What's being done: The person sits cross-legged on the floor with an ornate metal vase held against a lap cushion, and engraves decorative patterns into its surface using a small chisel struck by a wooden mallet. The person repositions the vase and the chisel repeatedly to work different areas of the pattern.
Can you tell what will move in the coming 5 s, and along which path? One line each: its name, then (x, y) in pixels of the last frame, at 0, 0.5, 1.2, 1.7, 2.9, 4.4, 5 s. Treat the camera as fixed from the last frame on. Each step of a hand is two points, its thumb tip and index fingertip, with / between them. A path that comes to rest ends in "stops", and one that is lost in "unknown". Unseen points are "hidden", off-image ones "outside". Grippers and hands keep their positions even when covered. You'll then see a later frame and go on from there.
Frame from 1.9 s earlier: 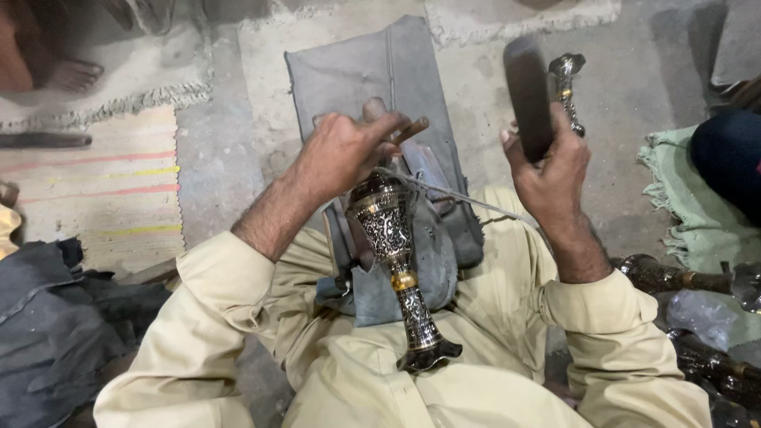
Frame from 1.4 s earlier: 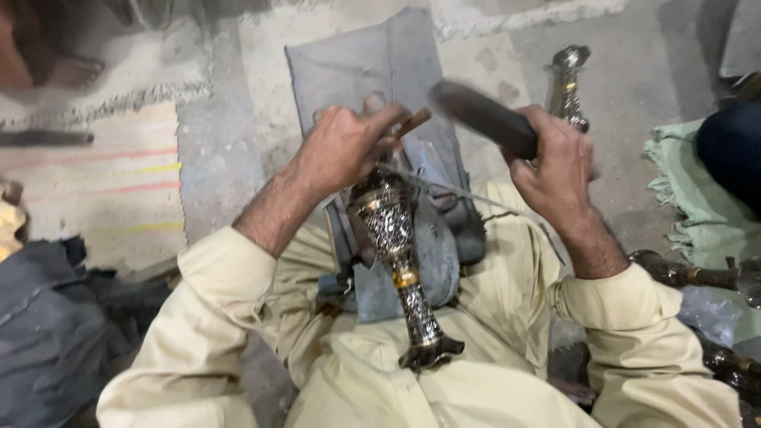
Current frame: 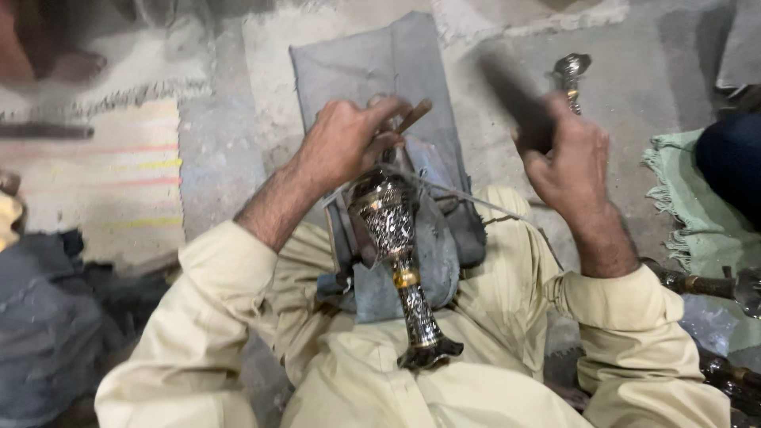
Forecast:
small chisel: (408, 120) (416, 132) (418, 130) (418, 130) (412, 124) (421, 129) (416, 123)
dark wooden mallet stick: (529, 117) (536, 125) (514, 143) (526, 136) (504, 150) (507, 152) (544, 126)
left hand: (402, 140)/(405, 112) (411, 148)/(413, 119) (412, 147)/(414, 121) (412, 147)/(415, 125) (408, 138)/(418, 114) (411, 142)/(419, 118) (415, 140)/(417, 108)
right hand: (527, 138)/(536, 104) (509, 140)/(526, 120) (512, 153)/(519, 135) (506, 153)/(529, 125) (494, 176)/(504, 152) (508, 167)/(512, 151) (512, 149)/(533, 127)

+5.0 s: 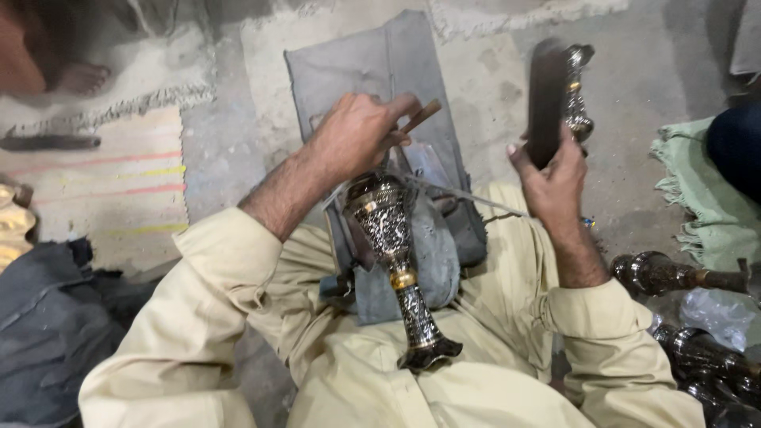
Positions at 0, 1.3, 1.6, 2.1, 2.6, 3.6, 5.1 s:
small chisel: (414, 122) (330, 217) (322, 194) (373, 124) (382, 129) (390, 131) (389, 121)
dark wooden mallet stick: (545, 121) (432, 270) (445, 263) (513, 184) (500, 126) (511, 94) (516, 98)
left hand: (414, 140)/(414, 108) (343, 232)/(333, 212) (334, 208)/(322, 185) (378, 139)/(370, 109) (385, 146)/(381, 120) (387, 149)/(387, 117) (393, 137)/(392, 105)
right hand: (512, 146)/(533, 122) (414, 310)/(415, 272) (429, 294)/(424, 272) (499, 197)/(485, 179) (488, 141)/(503, 113) (521, 103)/(518, 75) (526, 119)/(518, 86)

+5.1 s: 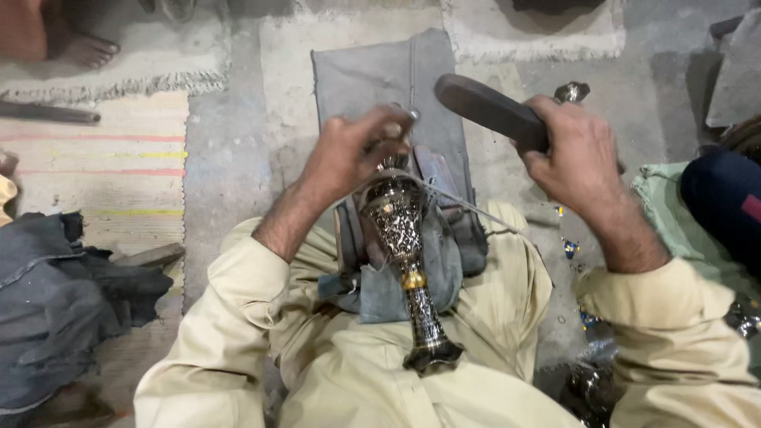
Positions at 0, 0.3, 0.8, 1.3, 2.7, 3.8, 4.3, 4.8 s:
small chisel: (401, 131) (408, 140) (411, 139) (413, 141) (416, 141) (419, 140) (411, 133) (420, 138)
dark wooden mallet stick: (521, 122) (526, 135) (530, 131) (561, 116) (529, 146) (519, 148) (536, 140) (505, 153)
left hand: (402, 146)/(406, 116) (404, 155)/(406, 127) (403, 157)/(412, 129) (405, 156)/(412, 129) (407, 153)/(412, 130) (403, 155)/(417, 132) (403, 150)/(413, 124) (413, 154)/(418, 130)
right hand: (528, 144)/(524, 111) (534, 133)/(536, 113) (532, 144)/(537, 115) (523, 142)/(538, 119) (520, 146)/(536, 122) (518, 159)/(527, 132) (528, 154)/(540, 129) (496, 168)/(509, 145)

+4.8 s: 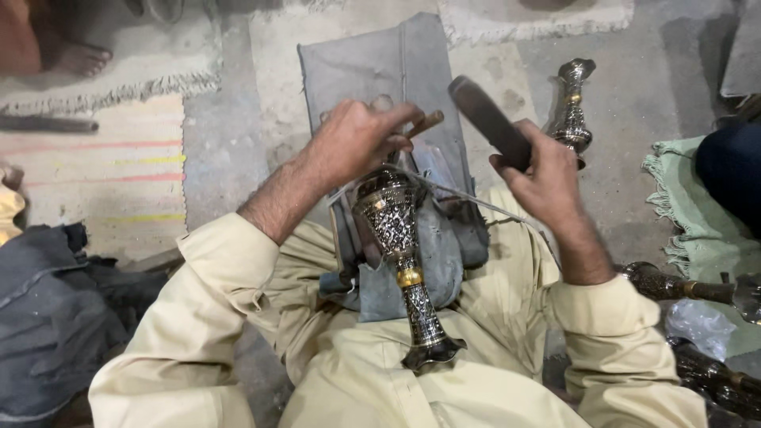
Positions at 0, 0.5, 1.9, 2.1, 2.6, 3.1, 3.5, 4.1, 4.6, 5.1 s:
small chisel: (417, 128) (420, 131) (418, 132) (417, 124) (390, 106) (310, 198) (315, 171) (387, 134) (392, 133) (394, 132)
dark wooden mallet stick: (507, 139) (516, 141) (545, 125) (540, 125) (506, 152) (438, 275) (443, 261) (506, 173) (512, 110) (522, 112)
left hand: (410, 145)/(414, 121) (415, 150)/(413, 124) (409, 146)/(415, 124) (411, 144)/(415, 116) (397, 126)/(401, 94) (322, 210)/(315, 192) (322, 182)/(316, 161) (388, 150)/(384, 122) (392, 148)/(390, 119) (391, 149)/(392, 111)
right hand: (497, 154)/(510, 131) (519, 152)/(525, 130) (518, 146)/(533, 124) (526, 140)/(541, 114) (511, 170)/(509, 140) (421, 303)/(408, 288) (422, 292)/(431, 281) (490, 200)/(498, 170) (515, 120)/(506, 83) (526, 119)/(510, 94)

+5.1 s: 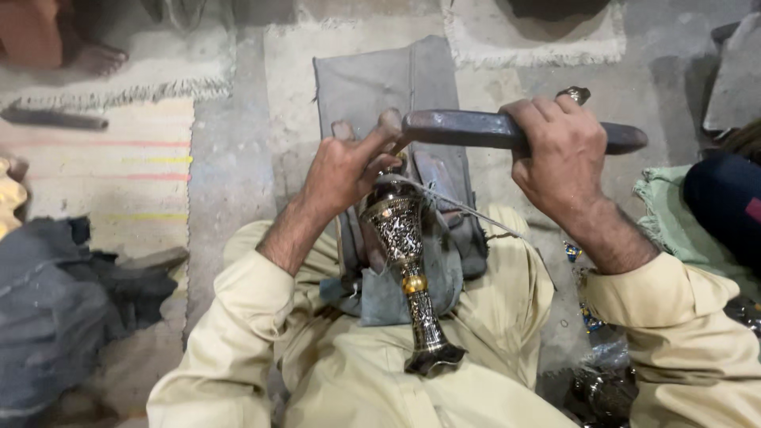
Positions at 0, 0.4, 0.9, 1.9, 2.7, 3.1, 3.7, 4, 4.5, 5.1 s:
dark wooden mallet stick: (521, 132) (527, 133) (523, 139) (512, 142) (521, 147) (531, 137) (527, 128) (519, 150) (523, 151) (529, 146)
right hand: (525, 139)/(510, 115) (523, 139)/(512, 119) (535, 148)/(523, 123) (499, 161)/(516, 144) (525, 154)/(517, 127) (528, 152)/(541, 122) (535, 139)/(535, 116) (527, 169)/(522, 135) (529, 157)/(526, 137) (518, 150)/(532, 134)

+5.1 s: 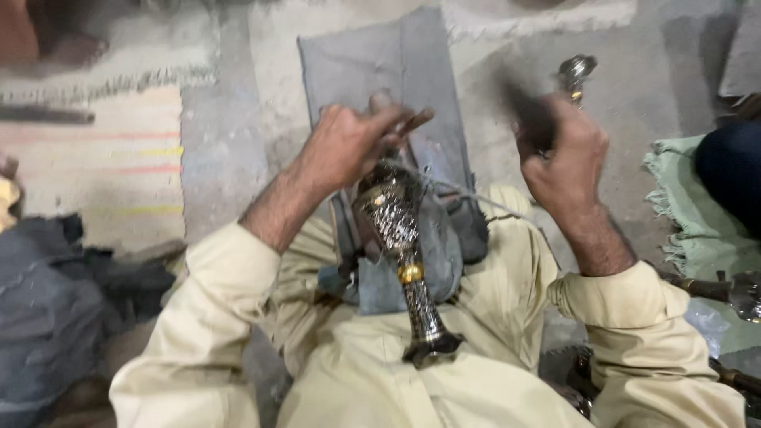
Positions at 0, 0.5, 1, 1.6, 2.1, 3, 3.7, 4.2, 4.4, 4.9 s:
dark wooden mallet stick: (533, 121) (526, 132) (530, 115) (519, 124) (517, 129) (521, 130) (536, 119) (512, 138) (520, 126) (531, 128)
left hand: (396, 140)/(406, 110) (400, 139)/(407, 114) (399, 133)/(401, 106) (406, 145)/(409, 117) (409, 143)/(412, 119) (406, 141)/(411, 119) (406, 136)/(409, 107) (412, 139)/(414, 109) (415, 146)/(416, 119) (413, 142)/(419, 119)
right hand: (521, 126)/(535, 108) (533, 138)/(524, 110) (537, 120)/(533, 94) (504, 137)/(525, 120) (518, 142)/(521, 117) (508, 137)/(526, 116) (521, 134)/(538, 113) (508, 154)/(515, 127) (502, 141)/(520, 123) (504, 153)/(521, 135)

